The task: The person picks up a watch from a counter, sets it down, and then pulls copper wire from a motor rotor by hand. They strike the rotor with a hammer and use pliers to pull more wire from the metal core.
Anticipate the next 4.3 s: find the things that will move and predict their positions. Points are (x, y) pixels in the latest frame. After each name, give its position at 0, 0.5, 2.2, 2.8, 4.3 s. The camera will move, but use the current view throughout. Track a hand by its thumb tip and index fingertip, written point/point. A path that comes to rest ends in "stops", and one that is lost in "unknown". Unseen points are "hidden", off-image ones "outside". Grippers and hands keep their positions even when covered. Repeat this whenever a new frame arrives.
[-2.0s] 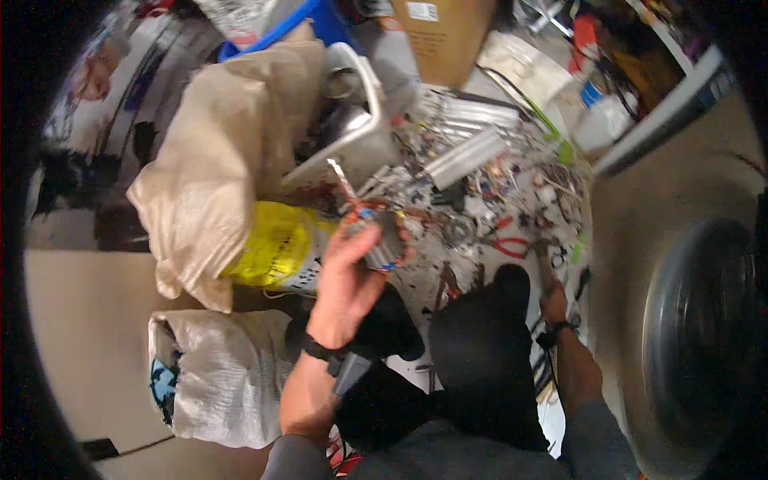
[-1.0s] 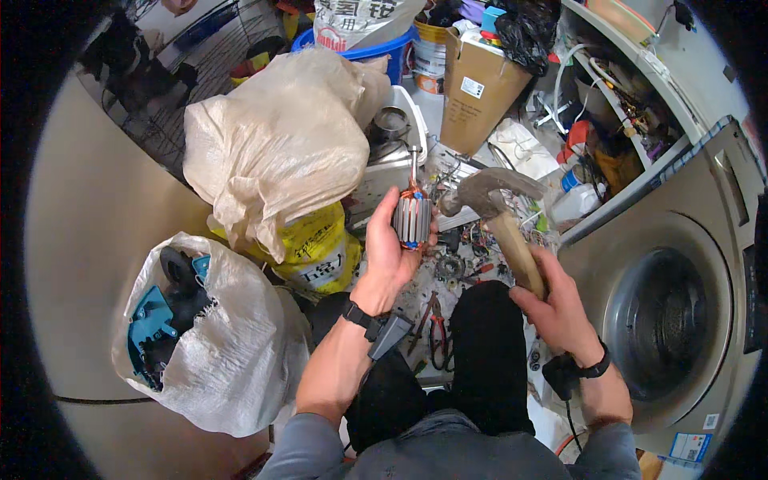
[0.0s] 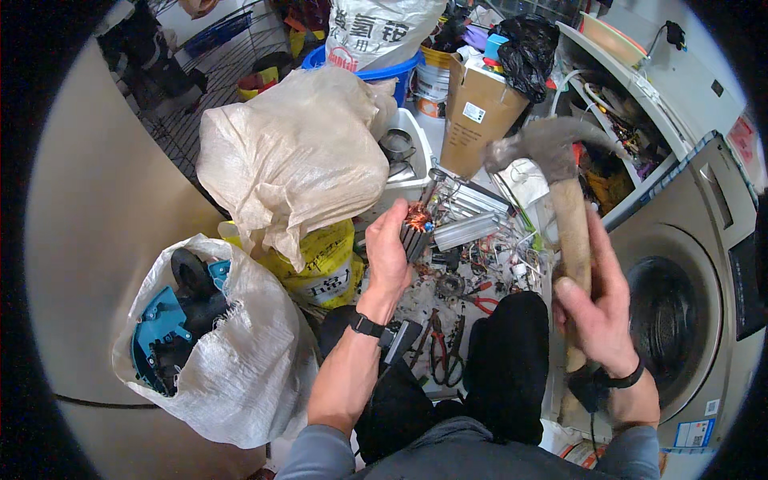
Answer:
motor rotor with copper windings: (415, 234) (412, 237) (418, 239) (417, 242) (432, 245)
claw hammer with wooden handle: (571, 234) (500, 279) (524, 269) (537, 261) (508, 270)
left hand: (400, 201)/(421, 209) (399, 205)/(418, 209) (401, 206)/(419, 220) (401, 206)/(425, 223) (407, 206)/(445, 222)
right hand: (546, 294)/(566, 226) (518, 325)/(522, 257) (521, 306)/(529, 275) (519, 300)/(534, 263) (510, 311)/(522, 278)

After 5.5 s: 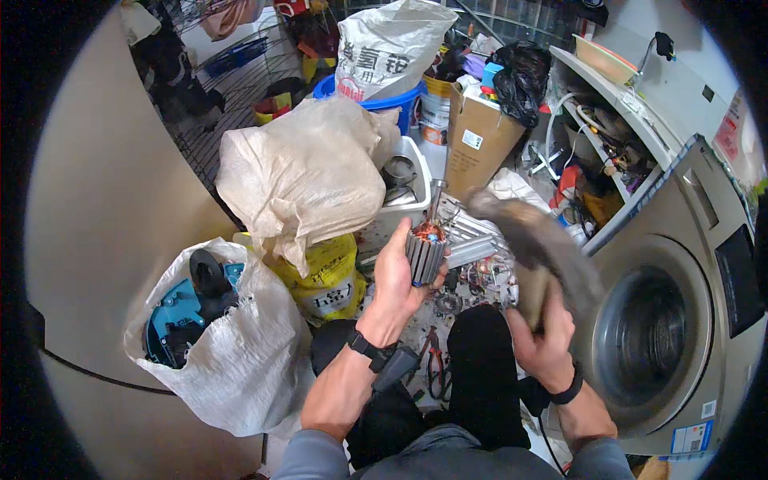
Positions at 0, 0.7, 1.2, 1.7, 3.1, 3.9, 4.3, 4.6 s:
motor rotor with copper windings: (425, 254) (430, 257) (433, 267) (428, 260) (430, 266) (430, 264) (428, 267) (414, 257)
claw hammer with wooden handle: (533, 271) (540, 274) (505, 283) (523, 285) (498, 286) (551, 258) (509, 262) (499, 266)
left hand: (403, 222)/(437, 236) (410, 223)/(439, 238) (412, 224)/(444, 243) (407, 222)/(436, 242) (408, 226)/(440, 240) (406, 228)/(444, 237) (411, 246)/(444, 239) (393, 230)/(420, 232)
right hand: (504, 313)/(523, 279) (504, 315)/(523, 287) (501, 320)/(513, 287) (500, 319)/(516, 294) (498, 322)/(508, 290) (520, 290)/(541, 258) (499, 294)/(515, 271) (491, 293)/(509, 279)

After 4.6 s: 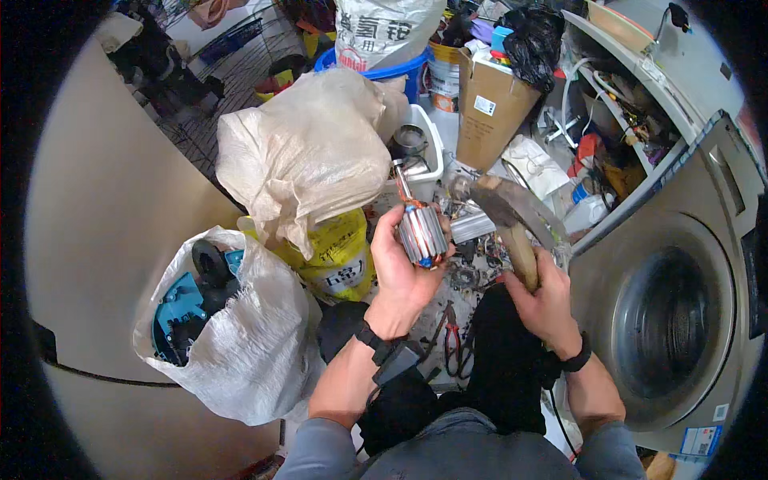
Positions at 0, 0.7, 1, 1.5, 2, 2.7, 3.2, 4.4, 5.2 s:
motor rotor with copper windings: (421, 234) (423, 231) (421, 226) (419, 224) (408, 222) (410, 225) (416, 226) (482, 232) (540, 244)
claw hammer with wooden handle: (516, 242) (514, 261) (529, 272) (566, 279) (519, 270) (574, 285) (508, 284) (519, 226) (576, 235)
left hand: (397, 204)/(427, 206) (409, 200)/(415, 201) (406, 193)/(412, 195) (398, 191)/(408, 196) (389, 194)/(398, 198) (385, 192)/(396, 196) (394, 188)/(407, 193) (456, 209)/(493, 208) (523, 296)/(528, 289)
right hand: (508, 272)/(526, 257) (503, 297)/(524, 264) (515, 319)/(533, 281) (520, 318)/(537, 287) (517, 315)/(531, 289) (522, 318)/(537, 294) (508, 316)/(520, 293) (495, 255)/(521, 228) (546, 255)/(558, 220)

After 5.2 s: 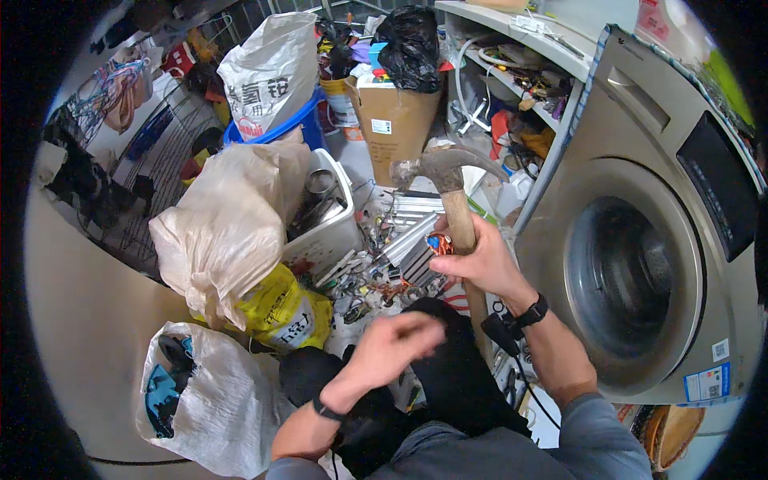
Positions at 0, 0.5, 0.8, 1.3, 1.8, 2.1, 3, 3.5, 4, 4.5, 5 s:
motor rotor with copper windings: (425, 257) (389, 261) (335, 252) (367, 259) (379, 259) (386, 294) (402, 301) stops
claw hammer with wooden handle: (462, 234) (439, 237) (461, 205) (445, 259) (440, 255) (466, 262) (434, 292) (427, 287) (429, 278) (427, 289) (420, 283)
left hand: (417, 314)/(428, 304) (405, 279)/(399, 258) (350, 244)/(348, 236) (383, 270)/(371, 259) (393, 270)/(383, 260) (399, 305)/(390, 302) (408, 308)/(396, 296) stops
right hand: (433, 266)/(439, 226) (426, 267)/(430, 242) (439, 223)/(446, 197) (435, 290)/(440, 272) (431, 284)/(442, 267) (460, 279)/(470, 270) (439, 304)/(445, 296) (434, 299)/(440, 292) (431, 291)/(438, 285) stops

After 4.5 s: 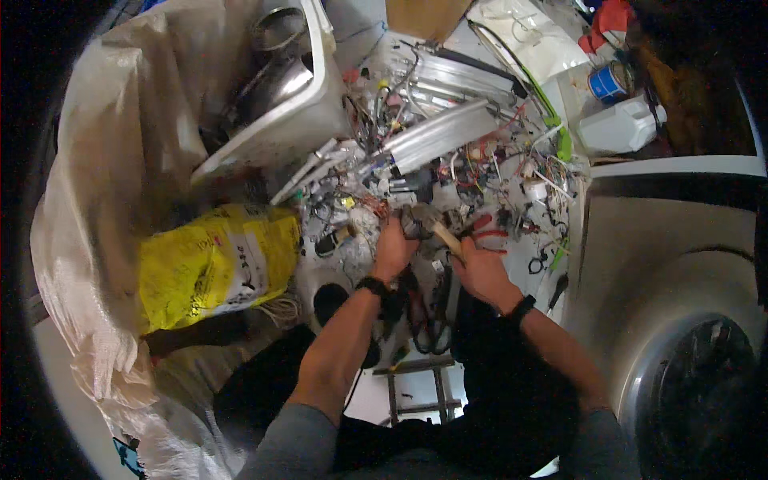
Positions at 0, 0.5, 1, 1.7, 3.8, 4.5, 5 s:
motor rotor with copper windings: (410, 224) (409, 227) (414, 227) (411, 228) (415, 230) (402, 234) (391, 230)
claw hammer with wooden handle: (446, 236) (439, 225) (452, 228) (456, 232) (460, 236) (516, 283) (519, 315)
left hand: (415, 240)/(401, 217) (414, 244)/(400, 223) (417, 244)/(404, 223) (416, 247)/(402, 224) (424, 247)/(410, 229) (418, 249)/(410, 239) (390, 213)/(397, 212)
right hand: (454, 257)/(467, 245) (450, 251)/(462, 239) (455, 254)/(470, 247) (456, 259)/(469, 249) (464, 262)/(476, 252) (506, 304)/(513, 302) (504, 329)/(508, 333)

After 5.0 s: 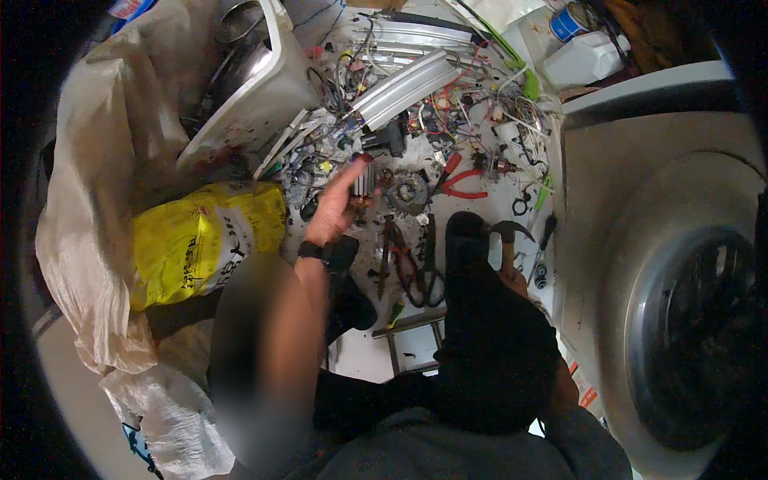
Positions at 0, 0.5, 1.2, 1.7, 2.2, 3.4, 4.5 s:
motor rotor with copper windings: (362, 180) (349, 181) (307, 422) (264, 448) (282, 361) (258, 347) (254, 360)
claw hammer with wooden handle: (509, 257) (523, 251) (532, 229) (549, 403) outside outside outside
left hand: (359, 163)/(367, 163) (310, 175)/(334, 164) (356, 446)/(272, 386) (322, 476)/(240, 422) (223, 340)/(267, 330) (207, 327)/(245, 320) (302, 383)/(249, 347)
right hand: (496, 272)/(501, 276) (500, 255)/(490, 254) (521, 252)/(527, 244) (514, 427)/(526, 401) outside/(437, 479) outside outside

